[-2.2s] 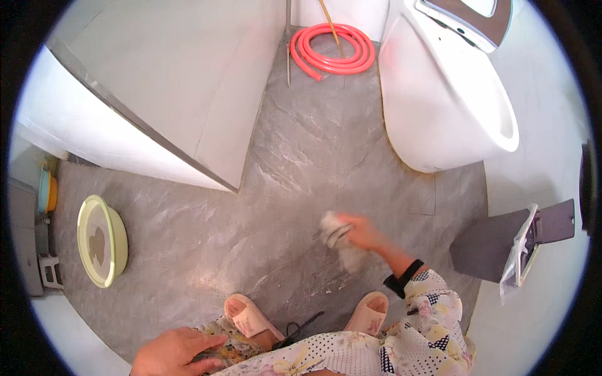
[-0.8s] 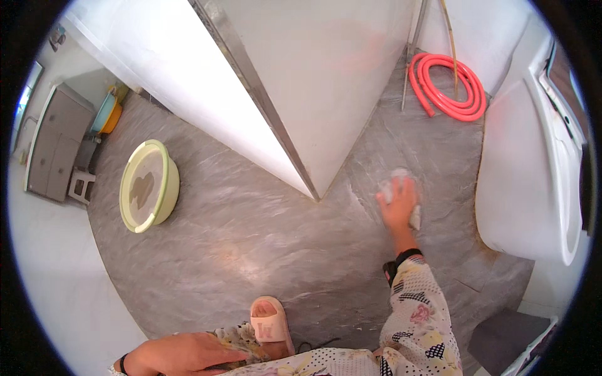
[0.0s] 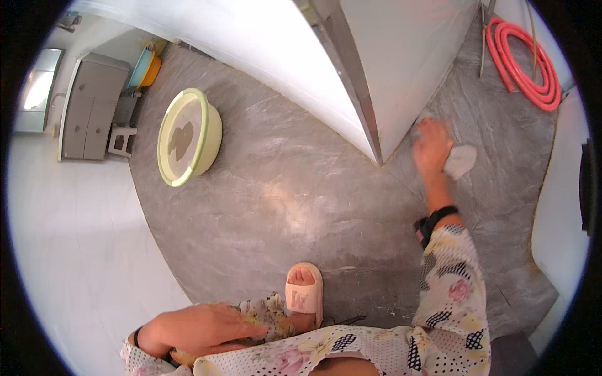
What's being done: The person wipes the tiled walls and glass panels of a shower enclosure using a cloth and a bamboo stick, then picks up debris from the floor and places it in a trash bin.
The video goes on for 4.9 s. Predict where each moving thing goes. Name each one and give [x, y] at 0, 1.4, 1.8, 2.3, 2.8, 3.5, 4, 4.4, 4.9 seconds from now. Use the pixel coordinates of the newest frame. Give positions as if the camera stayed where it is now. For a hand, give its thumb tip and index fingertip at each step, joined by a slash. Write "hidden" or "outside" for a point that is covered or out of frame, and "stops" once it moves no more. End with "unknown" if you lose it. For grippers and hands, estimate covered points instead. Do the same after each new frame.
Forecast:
grey cleaning cloth: [446, 152] [484, 276] [422, 282] [387, 253] [442, 161] [415, 114] [434, 101] [371, 208] [403, 157]
left hand: [248, 352]/[266, 334] [242, 360]/[258, 338] [260, 359]/[276, 339] [263, 364]/[278, 340] unknown
right hand: [427, 133]/[428, 118] [494, 278]/[502, 269] [411, 280]/[413, 272] [394, 249]/[397, 234] [465, 155]/[470, 137] [410, 113]/[411, 98] [438, 94]/[441, 87] [377, 208]/[371, 191] [409, 145]/[410, 130]

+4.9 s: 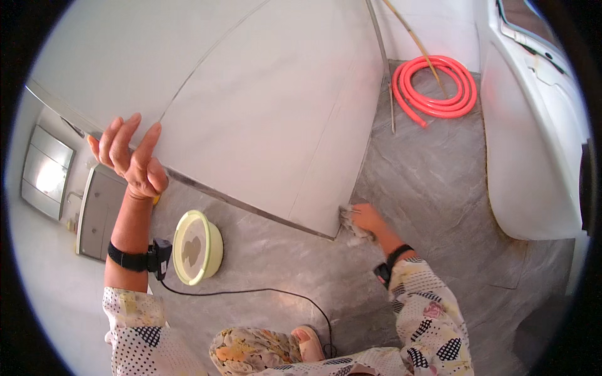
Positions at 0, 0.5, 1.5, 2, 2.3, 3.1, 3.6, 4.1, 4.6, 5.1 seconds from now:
grey cleaning cloth: [354, 226] [399, 216] [361, 160] [349, 180] [370, 166] [299, 213] [205, 60] [332, 223] [360, 210] [393, 261]
left hand: [147, 162]/[158, 125] [147, 169]/[151, 132] [118, 183]/[116, 149] [153, 158]/[154, 128] [153, 167]/[149, 132] [149, 156]/[154, 124] [149, 145]/[157, 105] [144, 147]/[151, 106] [133, 157]/[134, 111] [136, 134]/[137, 102]
right hand: [354, 216]/[355, 204] [388, 222]/[386, 207] [360, 181]/[359, 162] [359, 182]/[358, 162] [368, 160]/[367, 146] [303, 220]/[300, 217] [246, 101]/[218, 76] [350, 228]/[341, 222] [341, 216]/[339, 213] [401, 268]/[399, 256]

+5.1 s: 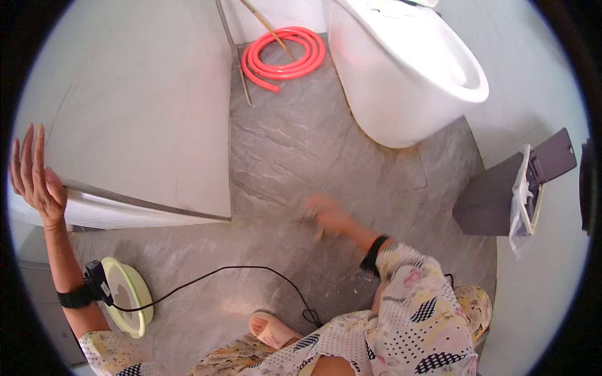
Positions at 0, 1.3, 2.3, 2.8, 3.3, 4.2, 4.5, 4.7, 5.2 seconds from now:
grey cleaning cloth: [310, 214] [316, 284] [316, 284] [316, 284] [315, 299] [321, 290] [283, 270] [253, 267] [232, 280]
purple lidded trash bin with plastic liner: [500, 199] [511, 200] [216, 172] [165, 173] stops
left hand: [50, 162]/[48, 126] [253, 274]/[260, 268] [264, 284]/[269, 275] [269, 289]/[275, 277] [302, 315]/[316, 307] [305, 307]/[306, 296] [269, 294]/[268, 282] [243, 287]/[242, 276] [220, 294]/[218, 284]
right hand: [321, 217]/[313, 208] [507, 214]/[516, 205] [247, 168]/[244, 143] [347, 131]/[320, 120] unknown

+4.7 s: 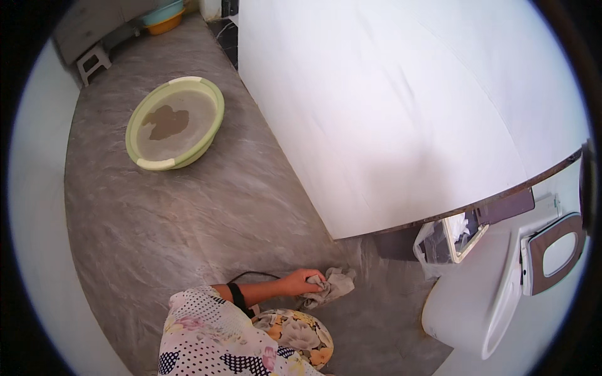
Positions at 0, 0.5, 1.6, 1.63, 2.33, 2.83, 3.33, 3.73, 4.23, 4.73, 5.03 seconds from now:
grey cleaning cloth: [329, 286] [321, 280] [450, 132] [438, 138] [523, 44] [476, 10] outside [531, 32] hidden hidden hidden
left hand: [320, 292]/[325, 284] [318, 282]/[320, 274] [475, 204]/[506, 181] [466, 221]/[494, 193] unknown
right hand: [321, 346]/[319, 340] [307, 353]/[303, 345] outside outside [526, 190]/[536, 182] [521, 174]/[540, 162] [514, 165]/[537, 155] [507, 169]/[532, 161] [503, 159]/[534, 153] [501, 165]/[528, 159] [489, 181]/[515, 182]

